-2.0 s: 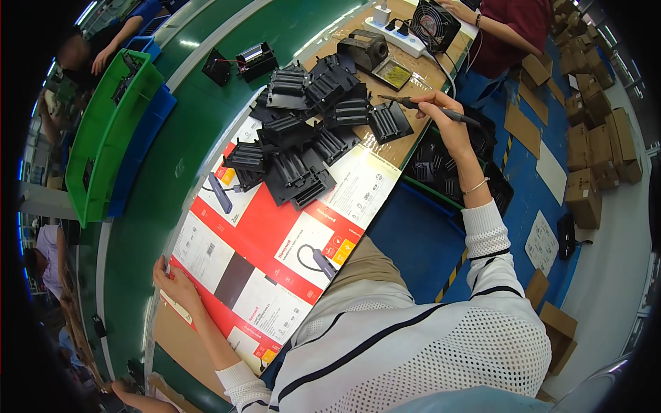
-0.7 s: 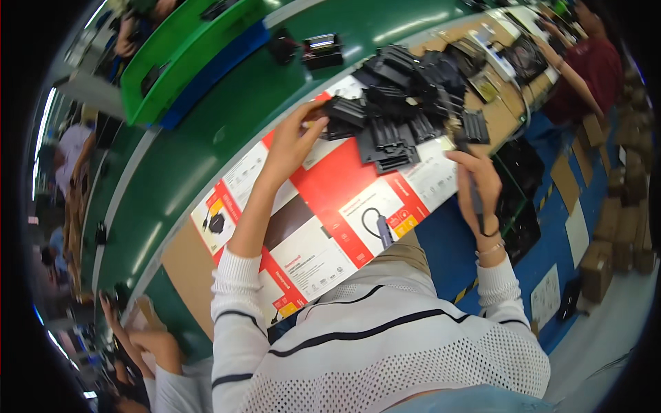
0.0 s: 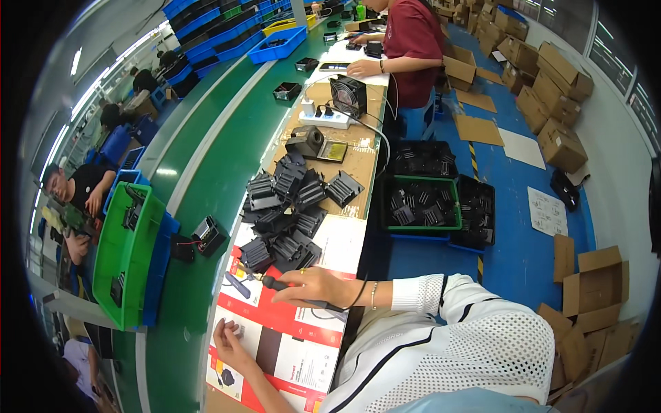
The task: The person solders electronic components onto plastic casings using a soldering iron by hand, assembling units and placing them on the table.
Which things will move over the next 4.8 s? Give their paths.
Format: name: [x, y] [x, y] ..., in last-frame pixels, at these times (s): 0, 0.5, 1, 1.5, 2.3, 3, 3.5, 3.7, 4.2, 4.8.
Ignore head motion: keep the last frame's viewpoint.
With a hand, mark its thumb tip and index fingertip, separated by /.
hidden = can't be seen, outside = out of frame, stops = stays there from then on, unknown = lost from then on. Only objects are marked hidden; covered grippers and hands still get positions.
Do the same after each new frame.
soldering iron: [289, 290] [268, 306] [264, 307] [260, 315] [273, 309] [283, 302] [298, 303] [286, 303] [297, 301] [289, 283]
left hand: [227, 333]/[223, 322] [291, 363]/[286, 353] [321, 376]/[315, 365] [319, 394]/[301, 388] [337, 411]/[332, 406] [423, 385]/[420, 379] [425, 387]/[427, 383] [450, 396]/[448, 388] [430, 401]/[435, 389] [228, 326]/[237, 329]
right hand: [290, 298]/[279, 297] [273, 310]/[264, 310] [271, 304]/[268, 310] [263, 317]/[259, 319] [278, 314]/[266, 317] [275, 309]/[266, 315] [287, 309]/[276, 313] [276, 313]/[265, 313] [284, 306]/[271, 308] [293, 293]/[278, 293]

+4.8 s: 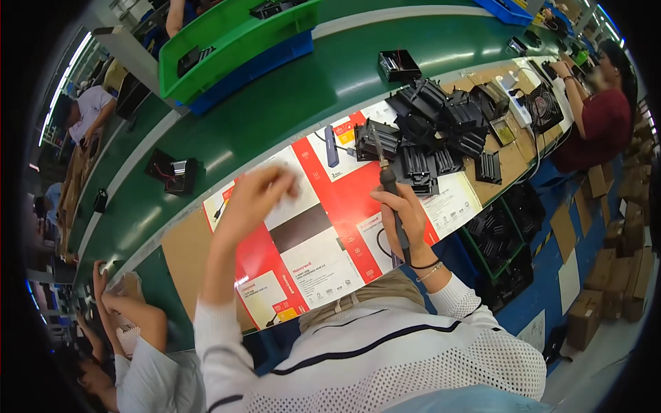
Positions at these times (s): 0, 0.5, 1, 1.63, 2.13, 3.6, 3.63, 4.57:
soldering iron: [391, 196] [435, 191] [387, 146] [385, 142] [356, 158] [354, 177] [355, 179] [349, 182]
black plastic casing with wires: [399, 66] [375, 67] [266, 170] [249, 204] [250, 202] [267, 237] [267, 237] [276, 234]
black battery holder plate: [376, 139] [376, 139] [368, 141] [370, 144] [335, 170] [321, 196] stops
left hand: [292, 178]/[295, 187] [396, 78]/[390, 77] [272, 204]/[269, 198] [273, 197]/[273, 194] [277, 209]/[278, 205] [296, 194]/[294, 196] stops
right hand: [382, 206]/[375, 194] [420, 204]/[416, 192] [381, 155]/[370, 137] [382, 148]/[368, 127] [341, 181]/[337, 148] [345, 180]/[341, 172] [345, 181]/[341, 173] [333, 183]/[332, 181]

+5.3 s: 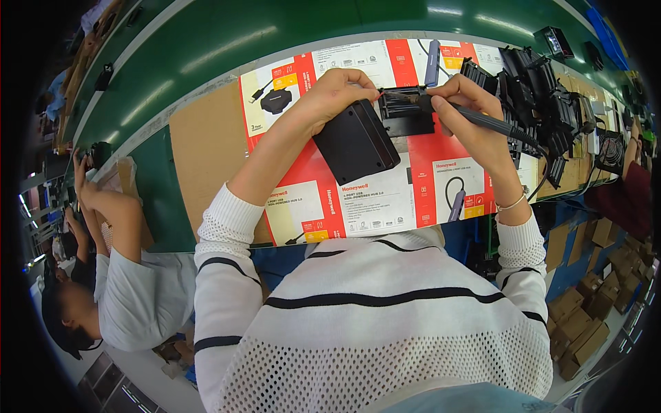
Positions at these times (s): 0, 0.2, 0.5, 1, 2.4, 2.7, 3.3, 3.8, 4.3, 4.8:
soldering iron: [459, 112] [459, 112] [451, 120] [460, 116] [452, 120] [424, 108] [416, 102] [413, 110] [459, 157] [454, 160]
black plastic casing with wires: [355, 142] [355, 142] [353, 141] [348, 140] [345, 141] [345, 139] [351, 136] [344, 146] [337, 153] [334, 154]
black battery holder plate: [406, 112] [406, 112] [406, 112] [406, 112] [406, 112] [403, 112] [404, 111] [394, 110] stops
left hand: [374, 94]/[373, 96] [373, 95]/[373, 97] [377, 98]/[372, 96] [375, 97]/[371, 97] [376, 96]/[371, 98] [376, 94]/[373, 96] [382, 94]/[380, 100] [384, 98]/[380, 99] [385, 106]/[376, 107] [382, 107]/[374, 105]
right hand: [434, 104]/[434, 104] [434, 106]/[433, 105] [432, 115]/[431, 110] [439, 110]/[436, 107] [435, 118]/[432, 104] [406, 97]/[402, 90] [399, 93]/[398, 88] [399, 120]/[400, 85] [447, 153]/[446, 133] [444, 156]/[443, 140]

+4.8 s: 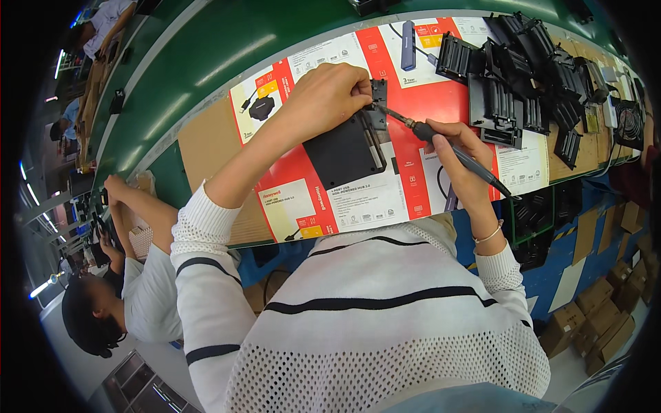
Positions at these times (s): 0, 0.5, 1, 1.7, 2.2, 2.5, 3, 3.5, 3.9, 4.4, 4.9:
soldering iron: [444, 146] [442, 147] [437, 148] [451, 150] [473, 136] [472, 114] [467, 111] [428, 107] [394, 104] [389, 102] [388, 103]
black plastic casing with wires: [344, 150] [342, 151] [338, 150] [339, 146] outside stops
black battery holder plate: [376, 104] [376, 104] [376, 104] [372, 104] [280, 1] [280, 1] [280, 1] hidden hidden hidden hidden
black plastic casing with wires: [372, 4] [372, 4] [372, 4] [372, 4] [372, 4] [372, 4] [225, 49] [336, 103] [348, 111] stops
black battery holder plate: [456, 58] [456, 58] [456, 58] [456, 58] [456, 58] [440, 56] [382, 146] stops
left hand: [362, 99]/[355, 98] [364, 100]/[356, 99] [363, 100]/[357, 100] [362, 98]/[357, 99] [391, 8]/outside [409, 62]/[436, 37] [254, 52]/[253, 46] [337, 135]/[340, 127] [345, 119]/[353, 112] [339, 113]/[340, 107] [341, 114]/[339, 110]
right hand: [433, 142]/[430, 125] [429, 144]/[427, 126] [425, 148]/[424, 129] [437, 146]/[438, 124] [449, 129]/[447, 107] [454, 102]/[454, 80] [450, 105]/[442, 92] [409, 108]/[396, 92] [380, 112]/[363, 92] stops

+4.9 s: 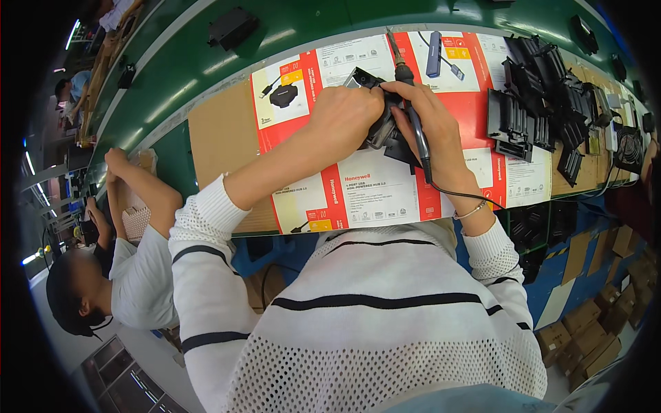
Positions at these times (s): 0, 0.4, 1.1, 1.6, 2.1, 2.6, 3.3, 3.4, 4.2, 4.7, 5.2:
soldering iron: [412, 105] [411, 105] [414, 105] [412, 107] [405, 146] [460, 134] [473, 143] [475, 142] [469, 146] [463, 165] [448, 132]
black plastic casing with wires: [372, 106] [374, 109] [357, 106] [344, 111] [366, 101] [336, 136] [354, 140] stops
black battery holder plate: [404, 144] [404, 144] [404, 144] [404, 144] [410, 142] [416, 140] [420, 134] stops
left hand: [362, 111]/[361, 107] [367, 110]/[370, 103] [364, 134]/[366, 133] [363, 125]/[370, 124] [361, 115]/[370, 111] [330, 130]/[340, 135] [396, 111]/[393, 113] stops
right hand: [399, 112]/[389, 88] [398, 110]/[389, 86] [401, 111]/[387, 86] [399, 113]/[388, 90] [381, 128]/[388, 116] [434, 136]/[437, 118] [449, 143]/[451, 118] [457, 140]/[459, 119] [449, 135]/[450, 130] [442, 150]/[439, 139] [425, 126]/[423, 116]

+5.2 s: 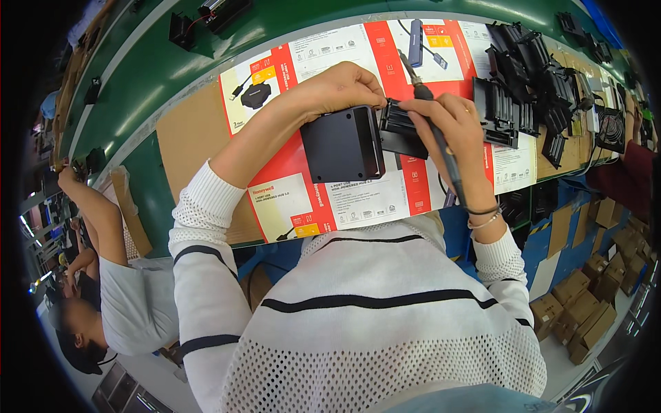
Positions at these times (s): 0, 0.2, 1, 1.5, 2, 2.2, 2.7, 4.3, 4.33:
soldering iron: [434, 124] [409, 117] [412, 107] [417, 115] [458, 152] [460, 156] [456, 156] [513, 106] [517, 102]
black plastic casing with wires: [343, 145] [343, 145] [344, 139] [332, 150] [340, 147] [340, 147] [341, 149] outside outside
black battery holder plate: [405, 130] [397, 131] [398, 131] [394, 118] [391, 110] stops
black plastic casing with wires: hidden hidden hidden hidden hidden hidden outside [208, 21] [219, 14]
left hand: [380, 104]/[376, 107] [378, 104]/[376, 107] [376, 99]/[372, 102] [378, 116]/[371, 116] [379, 104]/[373, 104] [380, 104]/[373, 104] [380, 105]/[373, 104] [228, 40]/[220, 28] [232, 34]/[225, 22]
right hand: [409, 119]/[406, 108] [387, 110]/[386, 100] [386, 102]/[384, 90] [395, 126]/[394, 96] [445, 149]/[448, 127] [449, 150]/[448, 137] [445, 148]/[443, 138] [506, 89]/[504, 71] [511, 89]/[507, 73]

